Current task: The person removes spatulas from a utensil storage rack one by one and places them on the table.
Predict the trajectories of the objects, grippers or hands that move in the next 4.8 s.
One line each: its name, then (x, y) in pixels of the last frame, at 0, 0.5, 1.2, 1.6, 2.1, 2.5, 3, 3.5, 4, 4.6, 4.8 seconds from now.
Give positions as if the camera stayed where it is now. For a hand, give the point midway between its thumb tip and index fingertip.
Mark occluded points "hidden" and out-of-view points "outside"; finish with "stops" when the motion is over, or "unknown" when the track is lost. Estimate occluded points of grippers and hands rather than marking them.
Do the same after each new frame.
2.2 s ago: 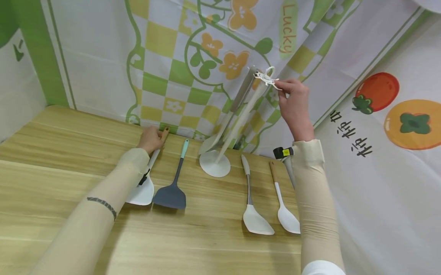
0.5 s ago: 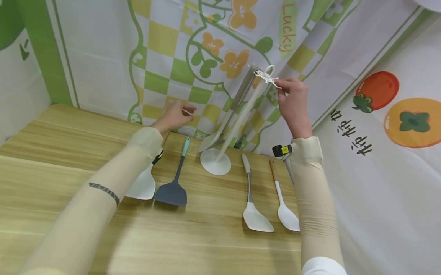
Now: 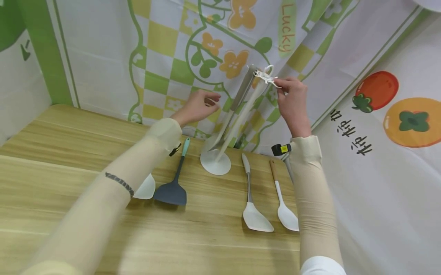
pale green spatula with gray handle: (228, 115) (228, 115) (229, 115) (229, 116) (227, 117) (222, 115) (219, 113) (214, 112) (210, 112) (202, 112) (199, 112)
left hand: (214, 103) (229, 94) (239, 92) (239, 93) (237, 90) (232, 86) (228, 85) (224, 83) (220, 82) (210, 80) (205, 79)

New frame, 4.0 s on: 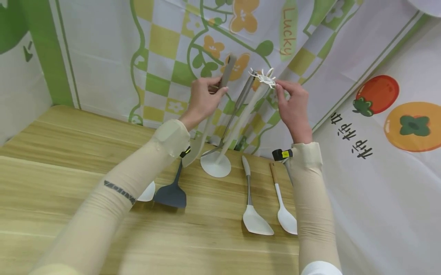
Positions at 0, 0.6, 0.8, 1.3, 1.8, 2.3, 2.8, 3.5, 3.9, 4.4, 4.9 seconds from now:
pale green spatula with gray handle: (211, 114) (203, 114) (200, 114) (187, 112) (172, 111) (161, 111) (150, 112) (135, 120) (130, 127) (127, 131) (126, 134)
left hand: (221, 84) (211, 82) (206, 81) (197, 78) (182, 76) (170, 72) (160, 73) (151, 80) (146, 87) (143, 90) (140, 93)

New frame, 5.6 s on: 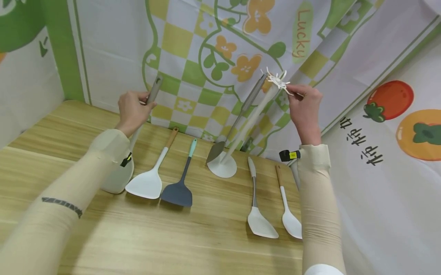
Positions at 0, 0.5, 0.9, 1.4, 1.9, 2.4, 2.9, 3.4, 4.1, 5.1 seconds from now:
pale green spatula with gray handle: (135, 136) (135, 138) (136, 142) (136, 145) (137, 148) (136, 150) (136, 151) (135, 153) stops
left hand: (150, 98) (151, 99) (152, 105) (152, 112) (153, 117) (152, 118) (149, 118) (147, 123) (143, 129) (142, 134)

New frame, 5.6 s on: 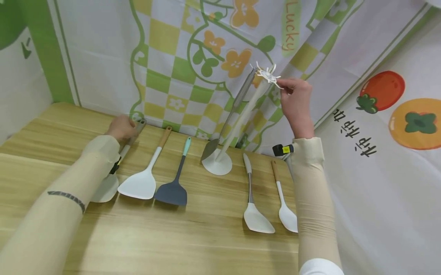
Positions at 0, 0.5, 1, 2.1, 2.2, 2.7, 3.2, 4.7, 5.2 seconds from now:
stainless steel spatula: (229, 114) (229, 114) (229, 114) (229, 114) (229, 114) (231, 115) (226, 116) (214, 114) (206, 113)
left hand: (129, 134) (135, 125) (156, 110) (224, 100) (228, 101) (235, 98) (234, 96) (222, 90) (214, 89)

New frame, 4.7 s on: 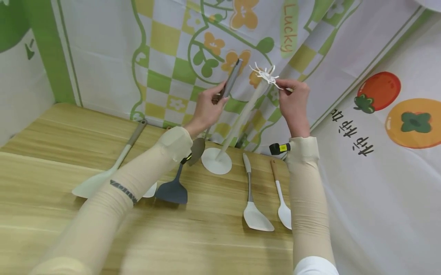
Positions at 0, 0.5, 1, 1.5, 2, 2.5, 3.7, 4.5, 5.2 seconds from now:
stainless steel spatula: (214, 114) (206, 113) (198, 111) (187, 106) (172, 102) (162, 100) (133, 103) (112, 99) (88, 104)
left hand: (222, 91) (214, 89) (205, 84) (192, 78) (176, 72) (166, 68) (140, 68) (122, 60) (99, 64)

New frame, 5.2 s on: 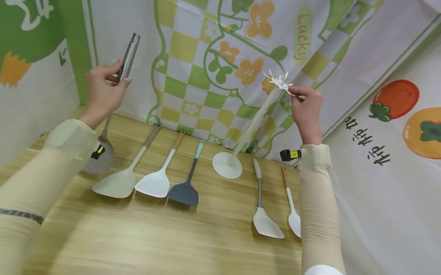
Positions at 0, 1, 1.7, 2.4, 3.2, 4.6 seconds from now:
stainless steel spatula: (112, 106) (103, 119) (100, 123) (101, 125) (107, 132) (104, 140)
left hand: (124, 70) (120, 81) (116, 86) (117, 88) (127, 96) (126, 109)

